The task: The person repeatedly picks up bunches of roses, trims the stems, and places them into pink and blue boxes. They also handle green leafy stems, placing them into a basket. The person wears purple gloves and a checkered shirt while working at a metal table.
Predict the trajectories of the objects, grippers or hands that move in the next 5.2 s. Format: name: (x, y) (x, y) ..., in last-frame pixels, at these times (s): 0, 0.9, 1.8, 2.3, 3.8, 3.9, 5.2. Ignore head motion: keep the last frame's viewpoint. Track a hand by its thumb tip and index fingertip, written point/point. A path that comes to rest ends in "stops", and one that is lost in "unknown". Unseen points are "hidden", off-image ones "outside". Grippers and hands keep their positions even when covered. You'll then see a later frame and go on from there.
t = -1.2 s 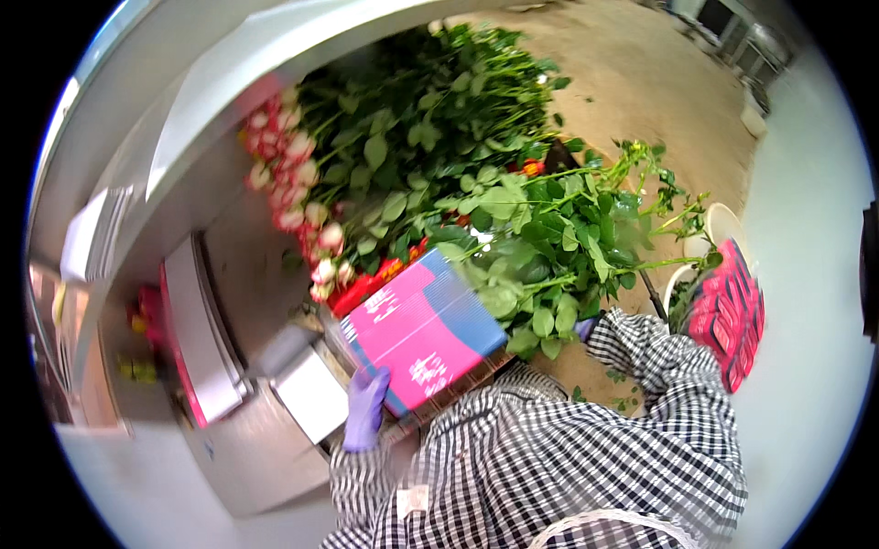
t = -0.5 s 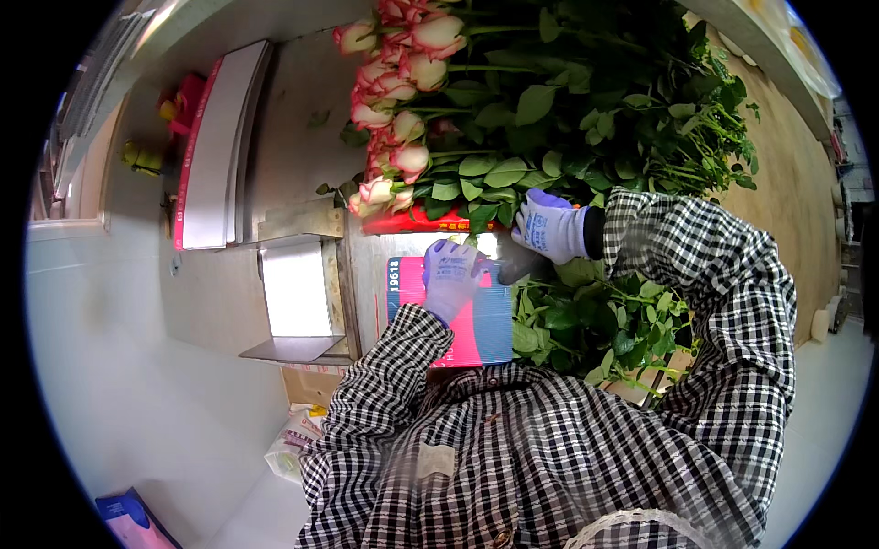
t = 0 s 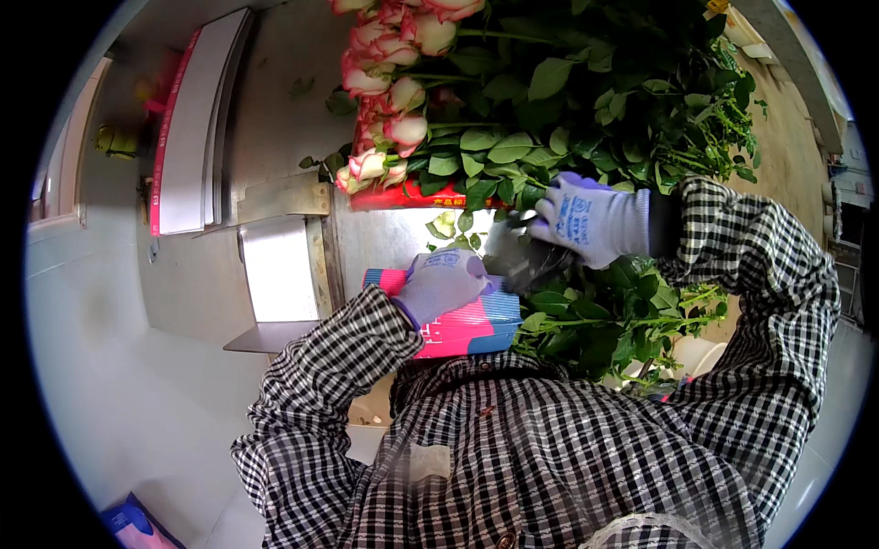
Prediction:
rose bunch in pink and blue wrapper: (505, 318) (504, 258) (510, 237) (508, 238) (529, 207) (523, 208) (604, 336)
black stapler: (533, 257) (541, 342) (553, 344) (544, 338) (276, 127) (274, 136) hidden
left hand: (490, 284)/(473, 281) (495, 312)/(496, 281) (493, 298)/(501, 297) (490, 296)/(493, 295) (477, 325)/(476, 282) (475, 325)/(474, 282) (649, 290)/(632, 278)
right hand: (579, 252)/(541, 223) (533, 350)/(530, 360) (547, 366)/(536, 357) (531, 357)/(533, 338) (275, 150)/(295, 102) (275, 156)/(294, 110) (670, 355)/(667, 337)

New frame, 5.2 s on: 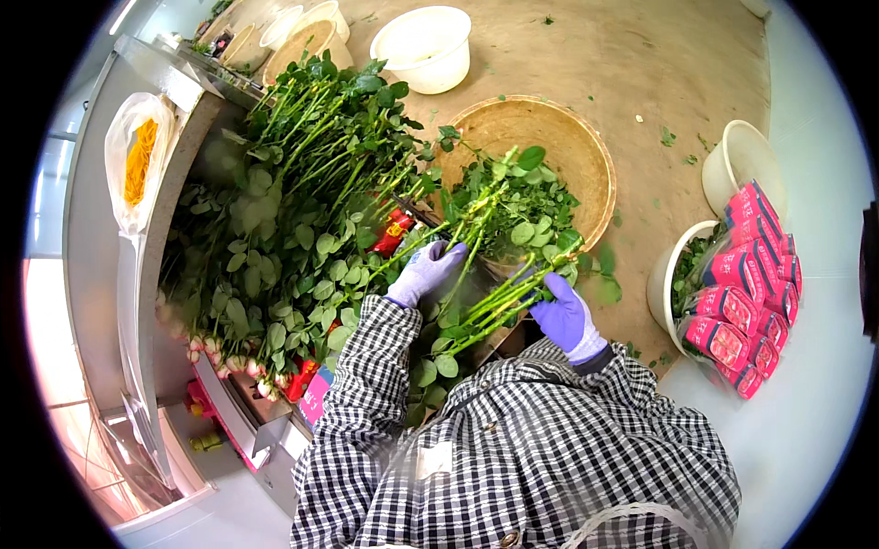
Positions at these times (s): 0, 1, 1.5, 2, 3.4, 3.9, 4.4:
rose bunch in pink and blue wrapper: (433, 350) (367, 363) (363, 370) (359, 361) (350, 368) (354, 351) (363, 355)
black stem cutter lever: (491, 285) (491, 285) (491, 285) (491, 285) hidden hidden (250, 418)
left hand: (463, 248)/(453, 253) (477, 266)/(460, 262) (481, 277)/(470, 264) (461, 271)/(442, 249) (433, 268)/(430, 264) (433, 252)/(433, 251) (435, 250)/(435, 247)
right hand: (549, 269)/(529, 257) (419, 240)/(417, 235) (394, 246)/(400, 247) (520, 166)/(507, 135) unknown

